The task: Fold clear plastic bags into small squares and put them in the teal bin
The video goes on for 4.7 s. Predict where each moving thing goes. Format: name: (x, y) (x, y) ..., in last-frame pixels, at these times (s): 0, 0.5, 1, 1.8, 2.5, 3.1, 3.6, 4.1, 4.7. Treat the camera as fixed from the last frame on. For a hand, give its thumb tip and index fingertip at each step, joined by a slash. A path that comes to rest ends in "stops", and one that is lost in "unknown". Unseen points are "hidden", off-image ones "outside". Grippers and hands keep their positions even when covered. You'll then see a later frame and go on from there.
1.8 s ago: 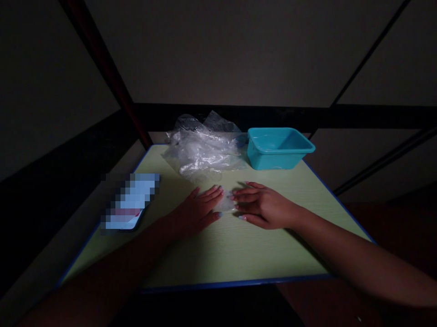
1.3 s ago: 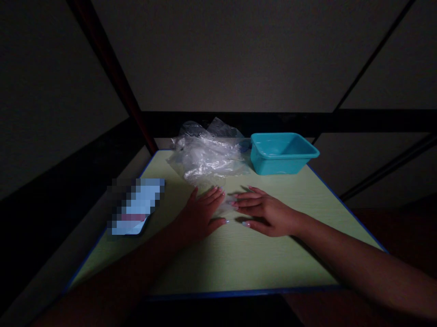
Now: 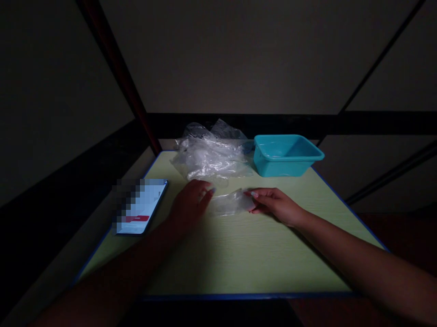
small folded clear plastic bag: (231, 203) (233, 201) (236, 205) (237, 209) (236, 209) (242, 215) (244, 220) (243, 222) (241, 215)
left hand: (213, 190)/(212, 189) (239, 241)/(239, 209) (236, 238)/(237, 207) (244, 229)/(234, 197) (241, 223)/(236, 199) (234, 221)/(238, 202) (237, 226)/(244, 204) (237, 228)/(247, 206) (233, 222)/(232, 225)
right hand: (251, 194)/(244, 197) (248, 198)/(244, 200) (247, 200)/(257, 212) (246, 199)/(246, 216) (246, 207)/(249, 227) (256, 204)/(246, 195) (245, 217)/(238, 195) (245, 225)/(231, 197) (244, 220)/(232, 202)

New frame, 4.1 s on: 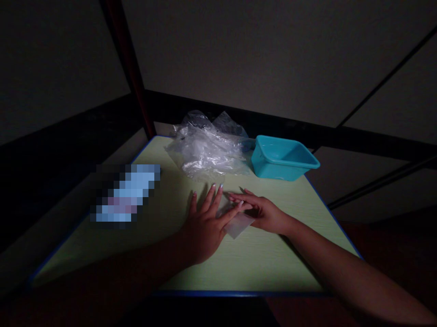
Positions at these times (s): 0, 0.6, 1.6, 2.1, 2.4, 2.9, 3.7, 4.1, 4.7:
small folded clear plastic bag: (236, 221) (235, 213) (228, 210) stops
left hand: (228, 226)/(241, 205) (226, 220)/(225, 222) (222, 212)/(216, 217) (217, 202)/(212, 212) (217, 200)/(206, 209) (213, 202)/(206, 211) (208, 206)/(206, 210) (209, 206)/(207, 211) (228, 220)/(225, 210)
right hand: (238, 223)/(228, 194) (238, 219)/(227, 199) (237, 213)/(238, 214) (236, 211)/(229, 189) (237, 209)/(232, 185) (236, 207)/(232, 205) (236, 207)/(233, 208) (231, 231)/(220, 200) (232, 253)/(216, 219)

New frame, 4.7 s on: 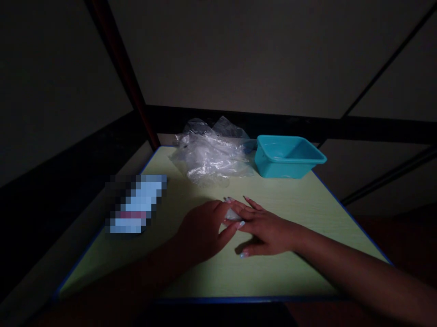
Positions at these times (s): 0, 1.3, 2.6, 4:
left hand: (235, 225)/(232, 214) (221, 210)/(230, 188) (228, 226)/(227, 200) (245, 278)/(251, 211)
right hand: (243, 258)/(224, 224) (246, 264)/(226, 218) (249, 280)/(224, 232) (238, 269)/(222, 227)

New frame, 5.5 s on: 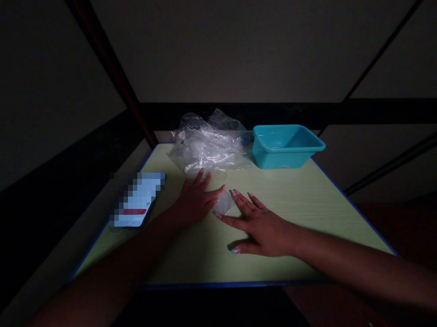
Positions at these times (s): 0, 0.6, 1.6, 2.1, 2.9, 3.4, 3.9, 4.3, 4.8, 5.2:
left hand: (215, 201)/(223, 188) (212, 199)/(222, 189) (217, 204)/(209, 181) (226, 214)/(233, 194) (221, 198)/(229, 187) (214, 195)/(221, 182) (212, 198)/(220, 186) (211, 193)/(219, 183) (214, 189)/(224, 189) (219, 204)/(226, 193)
right hand: (233, 252)/(218, 215) (231, 252)/(217, 212) (234, 257)/(218, 217) (234, 257)/(219, 218) (233, 255)/(218, 217) (233, 255)/(217, 217) (233, 240)/(218, 211) (234, 237)/(220, 211) (236, 233)/(228, 220) (236, 226)/(222, 210)

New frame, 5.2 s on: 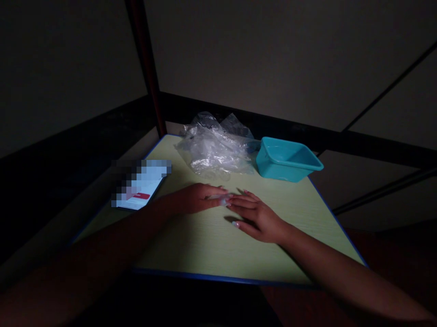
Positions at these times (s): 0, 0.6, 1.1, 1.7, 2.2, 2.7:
small folded clear plastic bag: (222, 199) (226, 193) (235, 207) (232, 203) (241, 195) (283, 166)
left hand: (222, 202)/(229, 193) (225, 191)/(219, 199) (239, 205)/(229, 210) (236, 195)/(228, 204) (235, 189)/(230, 199) (283, 155)/(273, 164)
right hand: (236, 225)/(224, 208) (247, 199)/(239, 191) (238, 206)/(247, 211) (240, 207)/(242, 209) (254, 193)/(249, 198) (301, 161)/(294, 169)

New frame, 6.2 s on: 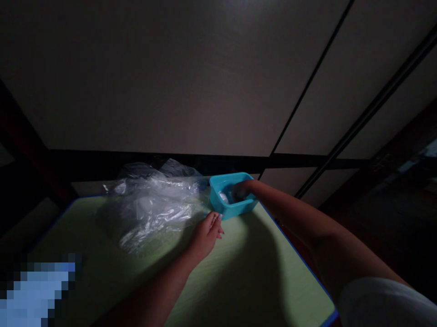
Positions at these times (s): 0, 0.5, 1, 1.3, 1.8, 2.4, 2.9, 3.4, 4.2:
right hand: (231, 204)/(230, 201) (238, 202)/(236, 199) (236, 183)/(236, 178) (236, 185)/(235, 179) (236, 189)/(237, 187) (242, 191)/(240, 192) (236, 192)/(231, 193) (229, 200)/(228, 197) (233, 193)/(232, 191)

